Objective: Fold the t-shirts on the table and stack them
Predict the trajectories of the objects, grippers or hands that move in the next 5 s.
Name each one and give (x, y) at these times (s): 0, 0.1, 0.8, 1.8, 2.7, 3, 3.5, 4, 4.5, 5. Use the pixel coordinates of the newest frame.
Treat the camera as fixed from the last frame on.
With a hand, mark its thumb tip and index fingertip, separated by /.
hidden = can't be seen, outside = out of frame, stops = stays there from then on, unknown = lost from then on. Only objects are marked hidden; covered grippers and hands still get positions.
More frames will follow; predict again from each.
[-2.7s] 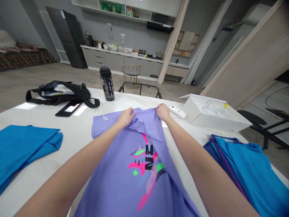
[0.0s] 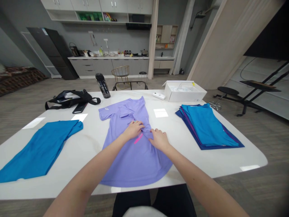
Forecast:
lavender t-shirt: (133, 133) (134, 134) (132, 136) (128, 137) (127, 137) (129, 136) (129, 134) (129, 136) stops
left hand: (140, 129)/(145, 128) (141, 129)/(144, 128) (154, 139)/(153, 142) (146, 179)/(145, 168) (133, 177)/(136, 177) (136, 163)/(139, 155) (142, 181)/(141, 183) (134, 185)/(140, 181) (132, 182)/(136, 178) (131, 192)/(138, 190)
right hand: (150, 138)/(151, 132) (155, 140)/(155, 137) (153, 150)/(151, 146) (138, 143)/(138, 143) (147, 163)/(148, 160) (145, 180)/(147, 171) (149, 187)/(151, 180) (165, 182)/(158, 180) (163, 182)/(160, 181) (156, 188)/(155, 185)

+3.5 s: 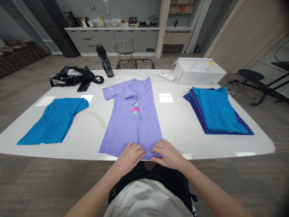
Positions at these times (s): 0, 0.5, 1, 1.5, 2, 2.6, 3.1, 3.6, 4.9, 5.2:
left hand: (144, 154)/(143, 155) (137, 157)/(142, 154) (136, 154)/(139, 152) (134, 161)/(140, 161) (138, 157)/(141, 156) (140, 116)/(142, 110) (133, 91)/(135, 89) (133, 85)/(131, 87) (139, 98)/(139, 93) (140, 118)/(138, 118)
right hand: (151, 160)/(153, 154) (166, 157)/(159, 155) (164, 157)/(161, 156) (157, 161)/(156, 158) (152, 145)/(152, 146) (145, 114)/(144, 111) (145, 99)/(144, 99) (148, 81)/(147, 78) (143, 93)/(142, 90) (140, 105)/(141, 106)

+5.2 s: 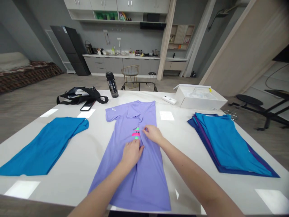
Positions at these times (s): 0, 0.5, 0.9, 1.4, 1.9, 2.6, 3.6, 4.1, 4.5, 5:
lavender t-shirt: (135, 141) (133, 142) (132, 146) (132, 146) (132, 143) (132, 142) (133, 136) (141, 135) stops
left hand: (143, 146)/(140, 146) (140, 169)/(141, 167) (140, 177)/(137, 172) (139, 192)/(135, 188) (139, 175)/(143, 164) (118, 118)/(121, 116) (112, 102)/(111, 103) (145, 93)/(144, 95) (140, 106)/(140, 105) (139, 101)/(139, 100)
right hand: (143, 131)/(144, 131) (145, 137)/(144, 135) (136, 152)/(143, 155) (135, 159)/(139, 161) (146, 136)/(146, 133) (134, 117)/(133, 117) (125, 101)/(125, 102) (145, 96)/(143, 99) unknown

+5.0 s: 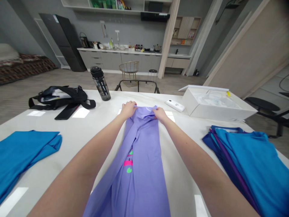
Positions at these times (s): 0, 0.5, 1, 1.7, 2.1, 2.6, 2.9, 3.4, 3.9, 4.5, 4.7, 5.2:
lavender t-shirt: (138, 158) (137, 160) (137, 163) (139, 177) (137, 186) (135, 196) (138, 204) outside outside (141, 214) (139, 213) (140, 206)
left hand: (136, 107)/(136, 106) (138, 119)/(138, 119) (140, 131)/(138, 128) (128, 156)/(125, 148) (123, 177)/(130, 164) outside outside outside outside outside outside outside
right hand: (151, 110)/(152, 112) (144, 120)/(151, 111) (152, 123)/(151, 119) (143, 137)/(142, 134) (129, 144)/(133, 151) (120, 175)/(127, 182) (128, 182)/(133, 194) outside outside outside outside outside

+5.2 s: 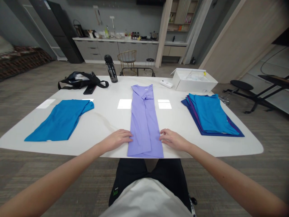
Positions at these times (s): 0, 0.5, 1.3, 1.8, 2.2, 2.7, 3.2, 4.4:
lavender t-shirt: (144, 116) (144, 115) (144, 108) (143, 102) (144, 97) (143, 102) (144, 102) (143, 99)
left hand: (127, 139)/(133, 141) (132, 140)/(134, 142) (139, 111)/(136, 111) (136, 91)/(136, 92) (136, 79)/(136, 79) (142, 89)/(143, 88) (142, 91)/(142, 88) (144, 105)/(143, 101)
right hand: (163, 141)/(159, 141) (161, 142)/(159, 144) (154, 114)/(156, 115) (153, 95)/(154, 97) (151, 79)/(151, 81) (145, 89)/(145, 89) (143, 90)/(144, 88) (146, 103)/(147, 99)

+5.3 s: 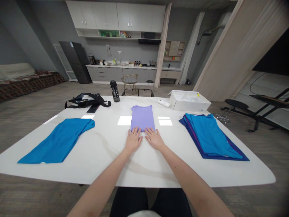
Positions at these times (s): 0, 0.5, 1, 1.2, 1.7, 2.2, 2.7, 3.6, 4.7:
lavender t-shirt: (143, 118) (143, 118) (143, 118) (143, 118) (143, 119) (144, 125) (146, 139) stops
left hand: (142, 137)/(141, 130) (139, 136)/(137, 129) (139, 137)/(137, 129) (140, 137)/(139, 129) (140, 137)/(138, 131) (140, 147)/(138, 140) (137, 163)/(139, 161) (140, 144)/(141, 138) (138, 120)/(138, 119)
right hand: (146, 136)/(145, 130) (147, 136)/(148, 130) (148, 136)/(150, 128) (146, 137)/(147, 129) (148, 136)/(153, 130) (152, 146)/(153, 140) (158, 164)/(156, 159) (155, 145)/(154, 140) (153, 121)/(153, 118)

